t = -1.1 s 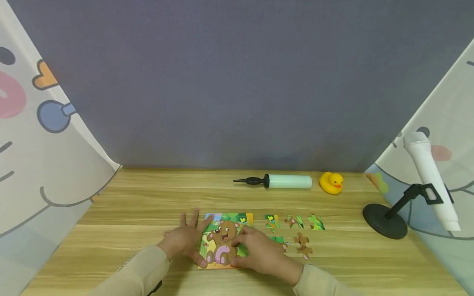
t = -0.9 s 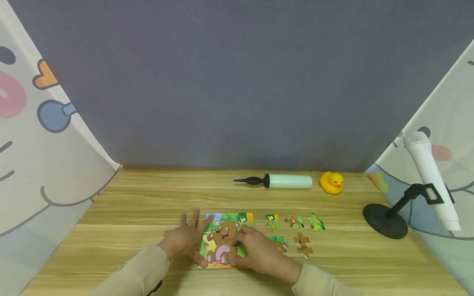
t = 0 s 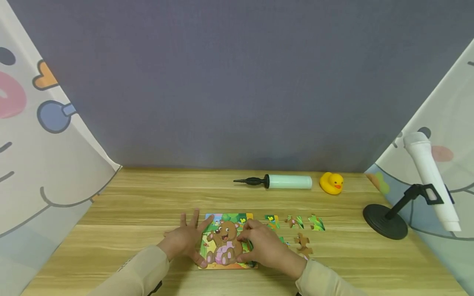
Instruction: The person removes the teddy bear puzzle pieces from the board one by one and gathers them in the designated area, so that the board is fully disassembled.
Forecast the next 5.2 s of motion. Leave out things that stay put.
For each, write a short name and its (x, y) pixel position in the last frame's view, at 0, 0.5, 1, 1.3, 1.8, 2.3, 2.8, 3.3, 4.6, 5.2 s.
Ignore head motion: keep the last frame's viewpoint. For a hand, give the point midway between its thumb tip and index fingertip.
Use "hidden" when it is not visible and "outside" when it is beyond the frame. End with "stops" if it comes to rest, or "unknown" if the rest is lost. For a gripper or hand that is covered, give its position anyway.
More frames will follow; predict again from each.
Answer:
puzzle piece with pink belly and brown leg: (233, 250) (236, 248) (251, 240) (265, 236) (295, 234) (323, 238) (326, 244) stops
right hand: (236, 259) (238, 255) (255, 246) (269, 242) (301, 239) (332, 245) (334, 251) (325, 245) (242, 235) (218, 238)

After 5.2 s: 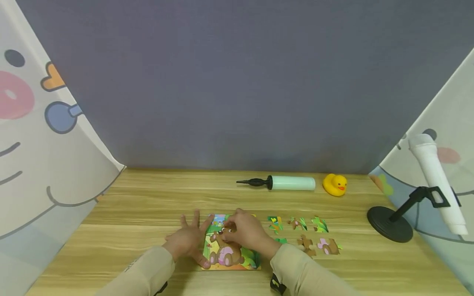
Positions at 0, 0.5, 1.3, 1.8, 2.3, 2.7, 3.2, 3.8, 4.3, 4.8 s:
blue sky corner puzzle piece: (218, 222) (218, 222) (220, 221) (221, 221) (228, 218) (239, 225) (258, 236) (280, 256) (283, 269) (283, 270)
right hand: (221, 239) (221, 239) (220, 231) (222, 229) (228, 225) (241, 231) (262, 243) (284, 265) (287, 277) (288, 281)

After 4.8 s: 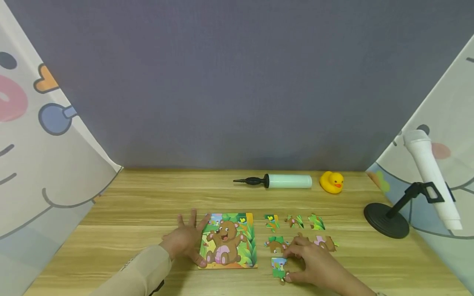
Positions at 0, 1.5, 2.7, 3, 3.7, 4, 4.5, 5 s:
brown and pale yellow puzzle piece with bear arm: (213, 238) (213, 238) (213, 238) (213, 238) (213, 237) (216, 237) (218, 235) (227, 231)
right hand: (284, 278) (222, 243) (216, 250) (214, 248) (215, 236) (216, 240) (218, 239) (227, 237)

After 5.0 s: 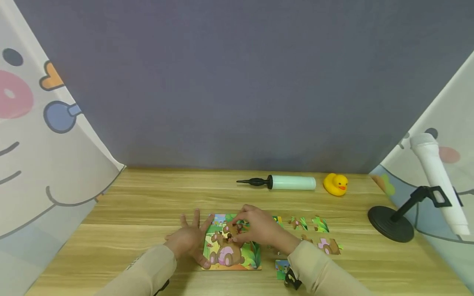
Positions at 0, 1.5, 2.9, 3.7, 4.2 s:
brown and pale yellow puzzle piece with bear arm: (231, 232) (298, 253) (317, 273) stops
right hand: (231, 238) (301, 259) (304, 264) (245, 256) (223, 263)

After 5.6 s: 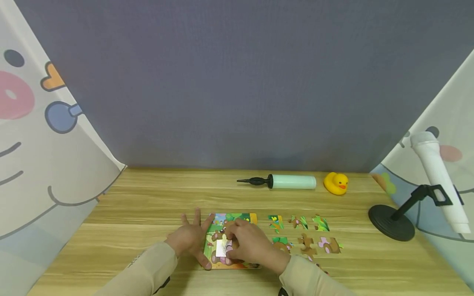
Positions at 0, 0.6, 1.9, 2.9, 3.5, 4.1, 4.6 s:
yellow corner puzzle piece with bear foot: (223, 248) (225, 248) (270, 245) (329, 259) (340, 269) stops
right hand: (227, 256) (226, 257) (271, 253) (338, 267) (350, 278) (336, 262) (324, 250)

